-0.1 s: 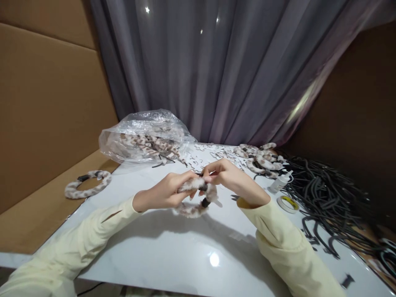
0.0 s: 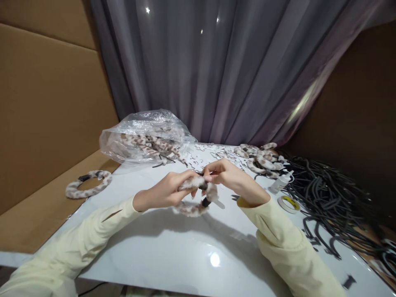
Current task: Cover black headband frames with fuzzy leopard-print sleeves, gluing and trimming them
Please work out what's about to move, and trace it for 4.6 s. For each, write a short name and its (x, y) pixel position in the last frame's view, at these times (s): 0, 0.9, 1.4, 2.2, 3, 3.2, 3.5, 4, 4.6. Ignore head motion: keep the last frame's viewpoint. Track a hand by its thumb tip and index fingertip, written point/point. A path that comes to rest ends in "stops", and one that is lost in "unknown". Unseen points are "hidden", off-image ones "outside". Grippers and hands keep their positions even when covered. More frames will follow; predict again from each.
fuzzy leopard-print headband: (194, 197) (190, 201) (192, 199) (200, 199) (210, 203) (212, 203) (213, 202) (203, 195) (204, 193)
thin black ribbon strip: (204, 183) (199, 173) (200, 174) (197, 174) (198, 184) (200, 185) (200, 182) (200, 181) (194, 174)
left hand: (191, 188)/(199, 188) (202, 185)/(196, 185) (203, 189)/(193, 200) (200, 193)/(195, 204) (199, 201)/(193, 206) (201, 198)/(199, 199) (204, 199)/(209, 195) (195, 191)/(201, 184) (193, 194)/(208, 185)
right hand: (206, 180)/(209, 183) (215, 186)/(210, 185) (215, 187)/(208, 186) (209, 185)/(206, 186) (203, 191)/(205, 197) (204, 191)/(207, 197) (207, 187)/(206, 192) (201, 178)/(200, 179) (212, 189)/(203, 192)

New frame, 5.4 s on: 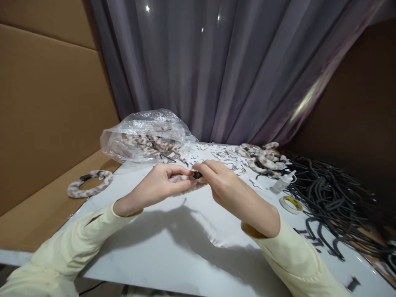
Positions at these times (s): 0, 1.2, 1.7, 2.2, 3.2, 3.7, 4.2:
fuzzy leopard-print headband: (191, 179) (180, 189) (185, 192) (197, 188) (203, 194) (195, 190) (196, 189)
thin black ribbon strip: (197, 175) (197, 178) (197, 176) (200, 175) (210, 193) (213, 197) (208, 194)
left hand: (196, 181)/(198, 182) (188, 167)/(178, 174) (192, 177)/(189, 187) (195, 193)/(200, 194) (200, 196)/(202, 205) (198, 208)/(210, 202) (197, 203)/(205, 199)
right hand: (215, 179)/(194, 180) (203, 174)/(188, 173) (203, 168)/(198, 175) (201, 187)/(201, 185) (216, 198)/(210, 185) (218, 202)/(222, 178) (214, 201)/(208, 183)

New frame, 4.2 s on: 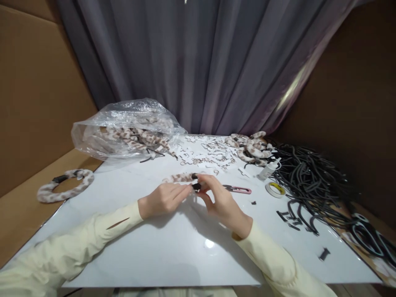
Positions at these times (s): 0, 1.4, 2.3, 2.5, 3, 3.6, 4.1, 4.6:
thin black ribbon strip: (196, 187) (200, 192) (198, 205) (199, 206) (194, 191) (195, 204) (194, 204) (197, 185)
left hand: (185, 197)/(193, 192) (188, 196)/(188, 197) (186, 196)/(191, 197) (185, 196)/(188, 198) (188, 196)/(185, 199) (189, 197)/(189, 197) (187, 198)/(186, 202) (185, 190)/(186, 190)
right hand: (203, 194)/(196, 176) (197, 194)/(192, 179) (203, 198)/(194, 196) (199, 197)/(193, 197) (195, 192)/(197, 196) (197, 196)/(190, 196) (198, 195)/(192, 196) (216, 176)/(209, 184)

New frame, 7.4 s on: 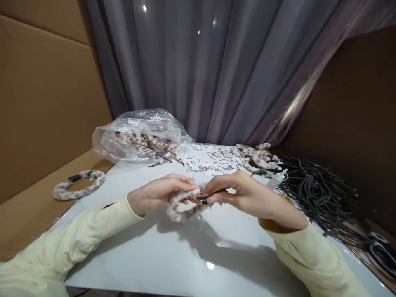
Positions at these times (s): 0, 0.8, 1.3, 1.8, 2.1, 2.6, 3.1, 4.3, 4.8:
fuzzy leopard-print headband: (184, 205) (185, 205) (186, 206) (185, 204) (186, 203) (186, 196) (196, 191) (185, 200) (186, 193)
thin black ribbon strip: (206, 198) (204, 198) (210, 197) (201, 198) (202, 198) (213, 202) (207, 182) (204, 221) (200, 216)
left hand: (201, 189)/(198, 193) (200, 183)/(204, 189) (199, 182)/(203, 187) (196, 182)/(199, 188) (201, 181)/(200, 188) (203, 185)/(195, 186) (198, 194)/(193, 192) (199, 181)/(193, 183) (196, 180)/(192, 177)
right hand: (210, 198)/(204, 199) (205, 180)/(207, 185) (204, 181)/(206, 186) (202, 181)/(206, 187) (205, 179)/(208, 185) (205, 180)/(203, 184) (221, 174)/(208, 180) (206, 195)/(202, 200) (196, 184)/(199, 194)

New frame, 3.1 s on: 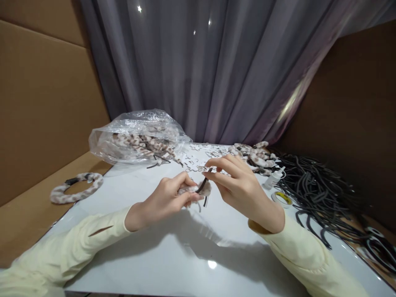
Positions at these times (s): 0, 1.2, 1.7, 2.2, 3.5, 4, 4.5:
fuzzy leopard-print headband: (194, 191) (183, 201) (184, 193) (185, 188) (195, 202) (200, 201) (188, 192)
thin black ribbon strip: (205, 182) (203, 221) (199, 216) (194, 215) (207, 186) (209, 187) (194, 189)
left hand: (196, 194)/(191, 192) (197, 181)/(191, 183) (194, 180)/(190, 177) (192, 177)/(190, 179) (193, 201)/(197, 203) (192, 195)/(201, 195) (190, 176)/(187, 178)
right hand: (218, 173)/(206, 179) (205, 194)/(200, 200) (195, 184)/(198, 194) (192, 182)/(195, 189) (221, 183)/(206, 191) (207, 179)/(195, 180) (208, 188)/(198, 191)

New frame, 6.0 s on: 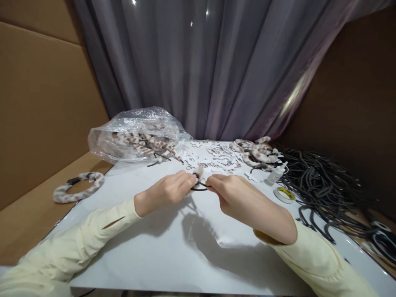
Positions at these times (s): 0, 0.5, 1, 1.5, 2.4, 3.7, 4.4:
fuzzy leopard-print headband: (193, 179) (197, 205) (194, 200) (185, 190) (191, 174) (196, 205) (189, 186)
thin black ribbon strip: (200, 188) (211, 187) (216, 191) (196, 190) (194, 188) (204, 194) (194, 174)
left hand: (191, 187)/(198, 184) (193, 197)/(204, 196) (198, 186)/(200, 184) (192, 172)/(189, 177) (185, 183)/(192, 178) (183, 199)/(202, 193) (193, 171)/(192, 172)
right hand: (226, 193)/(213, 196) (222, 181)/(206, 188) (208, 170)/(201, 172) (189, 184)/(188, 190) (195, 180)/(207, 193) (208, 189)/(208, 202) (198, 186)/(199, 195)

